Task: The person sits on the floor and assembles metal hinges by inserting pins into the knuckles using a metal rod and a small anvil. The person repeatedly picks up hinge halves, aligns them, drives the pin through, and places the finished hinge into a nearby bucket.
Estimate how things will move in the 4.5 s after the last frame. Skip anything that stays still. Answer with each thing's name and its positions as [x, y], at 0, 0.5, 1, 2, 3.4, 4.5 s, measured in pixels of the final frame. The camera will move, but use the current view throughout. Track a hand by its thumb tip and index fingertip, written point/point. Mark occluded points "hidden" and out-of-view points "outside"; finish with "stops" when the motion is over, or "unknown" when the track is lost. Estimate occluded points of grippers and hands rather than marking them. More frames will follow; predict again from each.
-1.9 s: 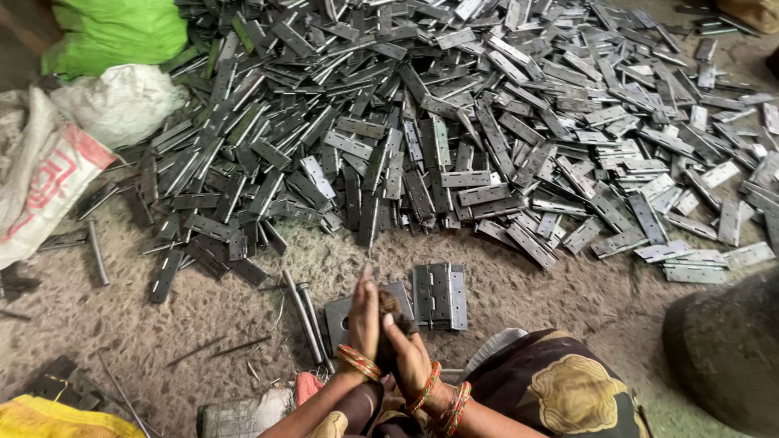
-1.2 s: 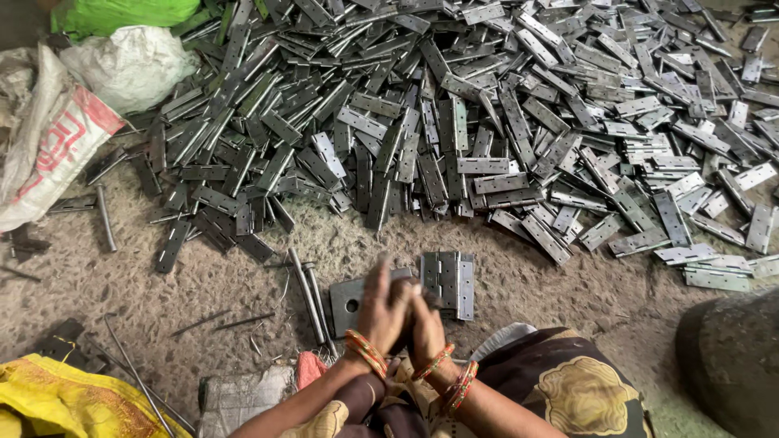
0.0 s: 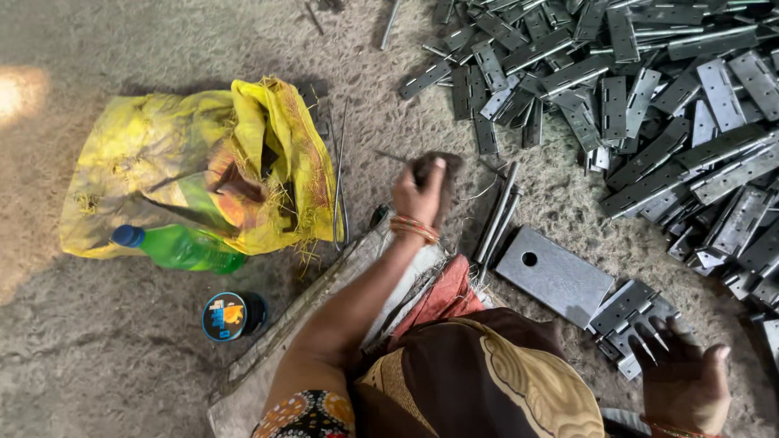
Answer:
dark brown rag: [436, 174] [304, 188] [308, 208] stops
stack of metal hinges: [633, 324] [633, 324] [624, 308] [630, 339] [598, 354] [597, 352]
left hand: [440, 162]/[427, 161] [312, 195]/[277, 178] [301, 214]/[287, 202] [431, 262]/[445, 242] [612, 350]/[608, 309] [608, 355]/[611, 312]
right hand: [733, 345]/[670, 321] [663, 335]/[617, 318] [643, 320]/[600, 312] [676, 363]/[636, 346] [635, 388]/[643, 391] [618, 381]/[628, 391]

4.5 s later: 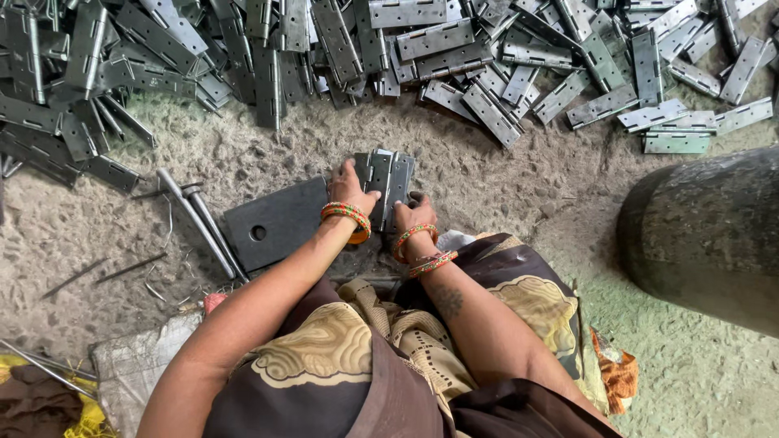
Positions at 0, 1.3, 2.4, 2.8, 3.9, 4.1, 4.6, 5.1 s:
stack of metal hinges: [383, 185] [394, 184] [313, 192] [298, 212] [289, 214] [289, 216] [297, 212] [307, 212]
left hand: [378, 194]/[349, 162] [377, 190]/[356, 168] [306, 212]/[287, 185] [291, 227]/[273, 203] [286, 225]/[271, 202] [286, 226]/[272, 202] [280, 235]/[262, 201] [224, 231]/[214, 224]
right hand: [399, 205]/[413, 199] [380, 200]/[418, 198] [321, 210]/[323, 185] [312, 229]/[306, 202] [292, 231]/[292, 201] [291, 233]/[287, 200] [302, 225]/[297, 202] [302, 223]/[302, 204]

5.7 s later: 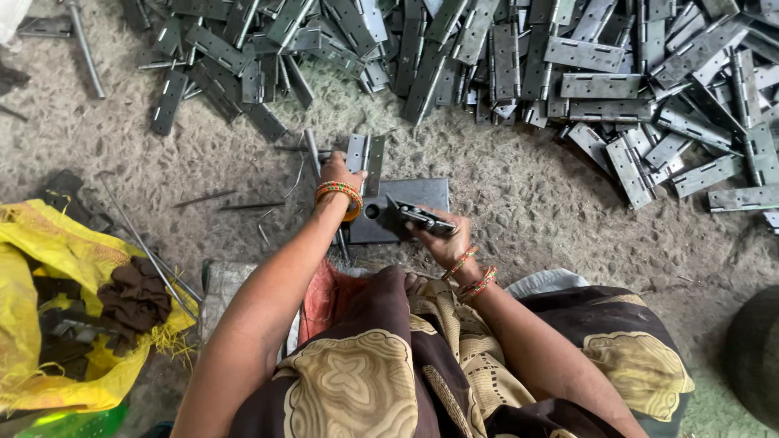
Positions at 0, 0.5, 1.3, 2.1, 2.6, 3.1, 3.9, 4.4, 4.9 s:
thick metal rod: [313, 156] [313, 156] [313, 156] [313, 156] [313, 156] [313, 156] [298, 183] [266, 170] [266, 170]
long dark bolt: [342, 243] [342, 243] [342, 243] [342, 243] [342, 243] [342, 243] [342, 243] [312, 179] [322, 189]
left hand: [365, 173]/[343, 157] [376, 164]/[375, 152] [408, 229]/[408, 198] [394, 212]/[404, 191] [403, 216]/[407, 196] [304, 213]/[305, 199] [317, 221]/[299, 207] [343, 205]/[321, 190] [325, 199]/[314, 179]
right hand: [410, 226]/[413, 213] [407, 231]/[413, 203] [407, 231]/[420, 202] [411, 225]/[418, 196] [417, 226]/[422, 204] [415, 218]/[420, 200] [414, 223]/[417, 209] [410, 219]/[415, 210] [401, 220]/[406, 200]

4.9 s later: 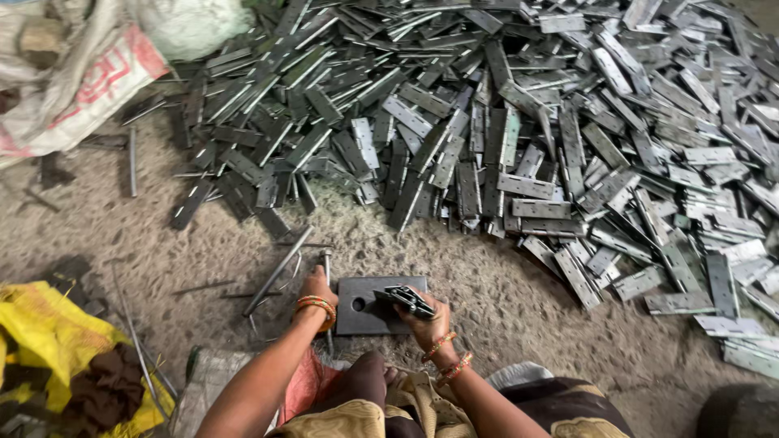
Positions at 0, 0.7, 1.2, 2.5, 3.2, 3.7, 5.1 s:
thick metal rod: [278, 270] [278, 270] [278, 270] [394, 284] [297, 305] [257, 206] [339, 263]
long dark bolt: [327, 280] [290, 286] [316, 319] [326, 305] stops
left hand: [326, 291]/[319, 274] [288, 300]/[289, 278] [292, 313]/[292, 314] [374, 309]/[368, 299] [352, 301]/[348, 296] [307, 265]/[315, 252] [334, 303]/[332, 317]

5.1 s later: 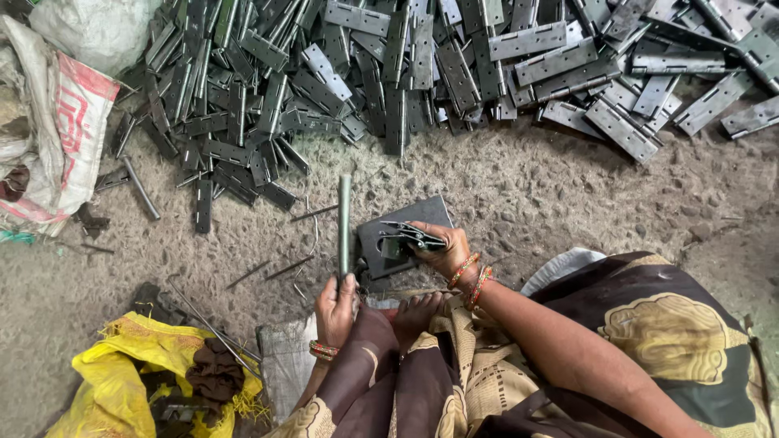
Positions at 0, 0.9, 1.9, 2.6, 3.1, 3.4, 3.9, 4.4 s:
thick metal rod: [344, 231] [344, 218] [398, 242] [291, 259] [293, 208] [392, 244] [368, 233] [262, 277]
left hand: [348, 277]/[356, 287] [346, 279]/[355, 279] [383, 287]/[380, 290] [327, 304]/[303, 285] [327, 279]/[333, 273] [392, 280]/[377, 282] [372, 271]/[360, 266] [332, 282]/[334, 280]

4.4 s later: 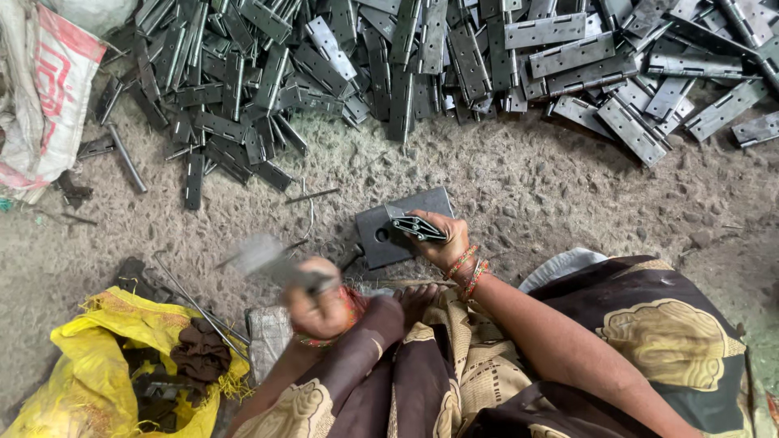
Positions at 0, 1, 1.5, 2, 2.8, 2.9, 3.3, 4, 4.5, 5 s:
stack of metal hinges: [419, 227] [424, 228] [467, 220] [504, 229] hidden hidden hidden hidden hidden hidden
thick metal rod: [280, 268] [362, 221] [371, 199] stops
left hand: [334, 271]/[337, 269] [357, 269]/[354, 276] [328, 254]/[317, 249] unknown
right hand: [408, 232]/[412, 217] [418, 232]/[420, 216] [460, 224]/[477, 217] [497, 225]/[509, 211] unknown

